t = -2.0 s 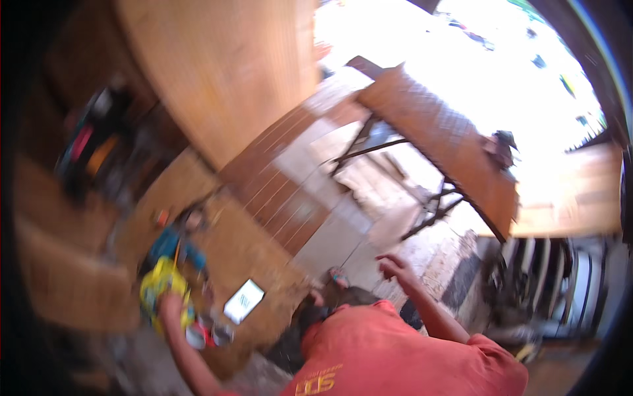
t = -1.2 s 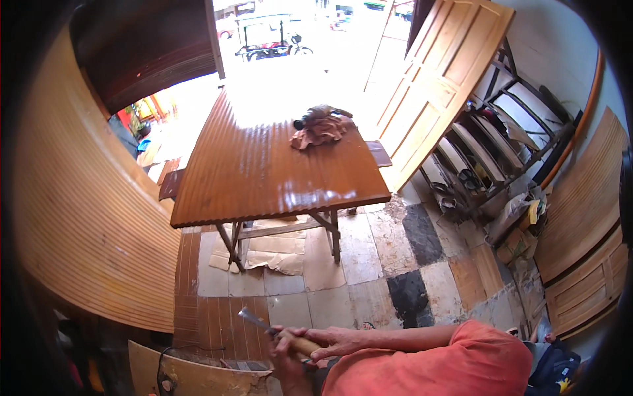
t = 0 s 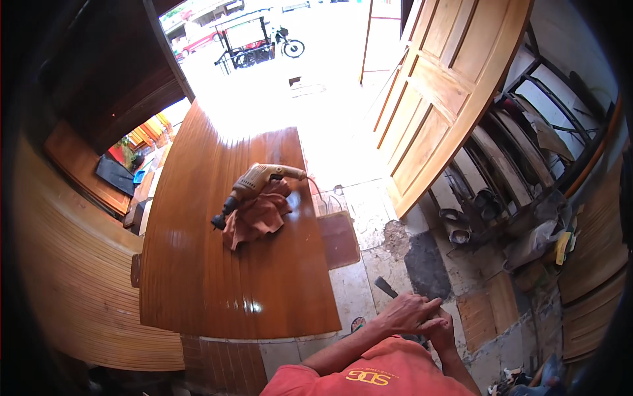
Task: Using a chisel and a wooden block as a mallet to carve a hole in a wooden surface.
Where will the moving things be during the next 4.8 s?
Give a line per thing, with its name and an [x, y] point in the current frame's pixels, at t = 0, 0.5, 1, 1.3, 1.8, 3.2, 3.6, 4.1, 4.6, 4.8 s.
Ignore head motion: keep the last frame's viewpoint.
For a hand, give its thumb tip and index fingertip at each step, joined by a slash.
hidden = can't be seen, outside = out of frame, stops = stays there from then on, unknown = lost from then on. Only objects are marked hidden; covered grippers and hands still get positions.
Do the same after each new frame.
wooden-handled chisel: [394, 294] [410, 217] [391, 168] [358, 137] [329, 107] [293, 93] [295, 96] [297, 99] stops
left hand: [441, 322]/[434, 302] [425, 215]/[413, 212] [397, 168]/[391, 157] [374, 133]/[369, 126] [341, 100]/[341, 98] [307, 85]/[305, 86] [308, 88]/[306, 88] [308, 93]/[306, 93] stops
right hand: [433, 305]/[423, 315] [464, 205]/[448, 215] [412, 155]/[406, 161] [393, 130]/[388, 138] [361, 102]/[356, 109] [297, 77]/[292, 78] [299, 81]/[295, 83] [305, 74]/[300, 78] [313, 69]/[308, 72] [301, 79]/[297, 84]

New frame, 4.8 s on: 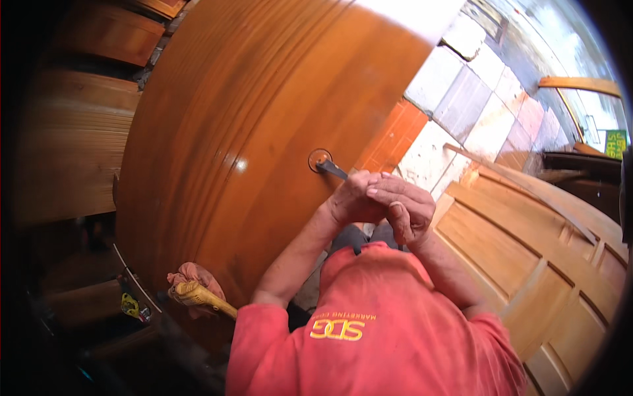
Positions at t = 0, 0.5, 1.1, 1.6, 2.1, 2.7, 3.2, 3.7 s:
wooden-handled chisel: [351, 179] [354, 184] [372, 203] [362, 186] [353, 174] [360, 180] [355, 170] [356, 168]
left hand: [395, 198]/[386, 194] [396, 192]/[385, 189] [406, 200]/[399, 203] [404, 188]/[396, 187] [407, 187]/[396, 183] [396, 184]/[387, 186] [402, 175]/[393, 172] [403, 168]/[393, 166]
right hand: [391, 204]/[375, 190] [397, 214]/[393, 182] [460, 241]/[456, 204] [463, 251]/[459, 205] [375, 198]/[366, 167] [471, 212]/[444, 185] [432, 164]/[402, 159] [410, 160]/[390, 142]

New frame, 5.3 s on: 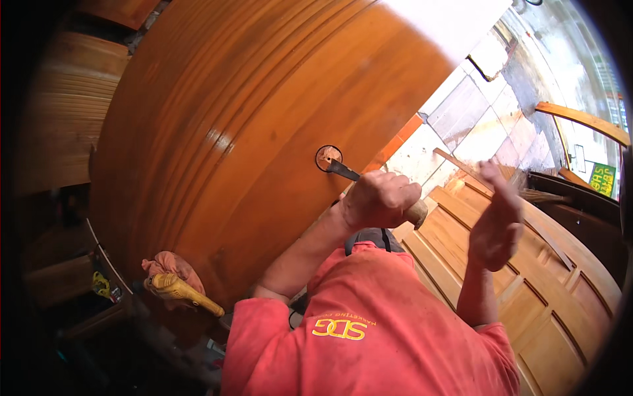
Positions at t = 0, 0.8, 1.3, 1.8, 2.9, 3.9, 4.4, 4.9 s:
wooden-handled chisel: [376, 190] [369, 194] [369, 191] [363, 187] [346, 273] [311, 317] [321, 335] [332, 332]
left hand: [411, 193]/[403, 196] [402, 205]/[396, 205] [403, 206]/[397, 206] [400, 207]/[393, 202] [360, 268]/[347, 257] [304, 312]/[304, 312] [305, 329]/[305, 328] [314, 329]/[316, 329]
right hand: [474, 202]/[453, 173] [476, 234]/[447, 216] [423, 206]/[394, 197] [414, 204]/[400, 189] [395, 232]/[388, 176] outside outside outside

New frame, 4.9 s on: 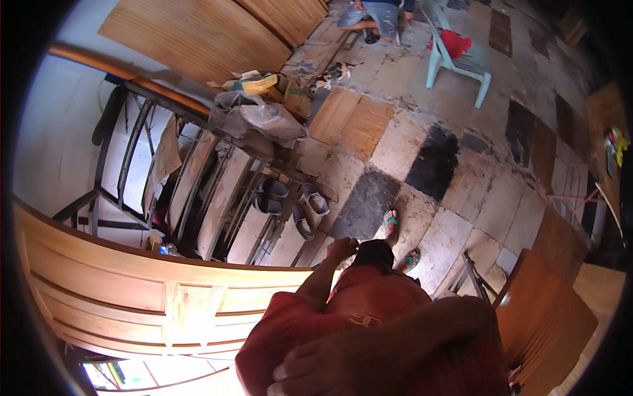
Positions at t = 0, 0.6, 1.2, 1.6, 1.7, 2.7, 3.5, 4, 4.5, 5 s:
wooden-handled chisel: [334, 253] [340, 210] [346, 194] [352, 188] [349, 185] [349, 141] [344, 150] [327, 151] [326, 152] [335, 148]
long wooden block: hidden hidden hidden hidden hidden hidden hidden hidden [281, 171] [305, 144]
left hand: [357, 248]/[355, 242] [362, 200]/[359, 195] [358, 182]/[354, 179] [359, 174]/[355, 175] [356, 171]/[353, 173] [346, 130]/[346, 137] [343, 145]/[340, 153] [328, 150]/[326, 157] [325, 151]/[325, 158] [335, 146]/[332, 154]
right hand: outside [306, 163]/[258, 180] [345, 51]/[319, 79] outside outside [353, 88]/[356, 85] [299, 151]/[299, 149] [284, 159]/[282, 158] [285, 161]/[284, 160] [307, 141]/[310, 143]

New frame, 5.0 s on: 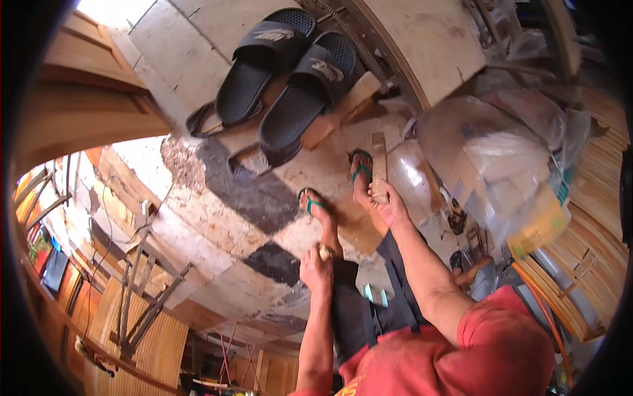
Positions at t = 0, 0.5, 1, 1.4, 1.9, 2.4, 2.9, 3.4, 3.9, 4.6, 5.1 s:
wooden-handled chisel: [323, 254] [305, 333] [243, 336] [139, 337] hidden hidden hidden hidden hidden hidden hidden
long wooden block: [380, 168] [316, 275] [232, 298] [145, 280] hidden hidden hidden hidden hidden hidden hidden
left hand: [328, 252]/[318, 240] [308, 329]/[297, 327] [241, 333]/[237, 329] [136, 338]/[132, 330] unknown
right hand: [382, 180]/[375, 178] [341, 301]/[332, 267] [265, 327]/[269, 301] [160, 301]/[158, 277] unknown

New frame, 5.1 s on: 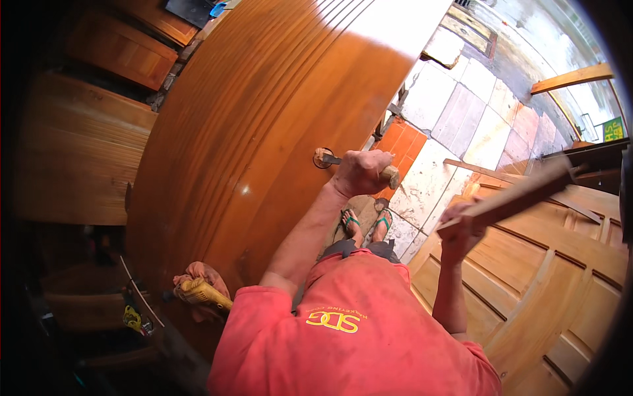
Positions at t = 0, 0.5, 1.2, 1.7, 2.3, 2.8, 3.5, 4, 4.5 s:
wooden-handled chisel: [360, 166] [368, 166] [366, 185] [366, 163] [356, 160] [361, 166] [360, 168] stops
long wooden block: [506, 201] [411, 205] [487, 208] [524, 221] [441, 174] [502, 235] [474, 229] [419, 190] [404, 188]
left hand: [397, 166]/[381, 166] [399, 174]/[383, 170] [401, 180]/[389, 184] [404, 161]/[391, 162] [392, 161]/[380, 158] [396, 171]/[386, 166] [396, 176]/[380, 168] [391, 176]/[378, 171] [389, 180]/[379, 174]
right hand: [460, 215]/[464, 199] [406, 215]/[412, 206] [442, 225]/[451, 211] [466, 243]/[495, 208] [402, 219]/[423, 191] [425, 217]/[438, 203] [404, 219]/[417, 206] [390, 222]/[400, 212] [379, 220]/[391, 207]

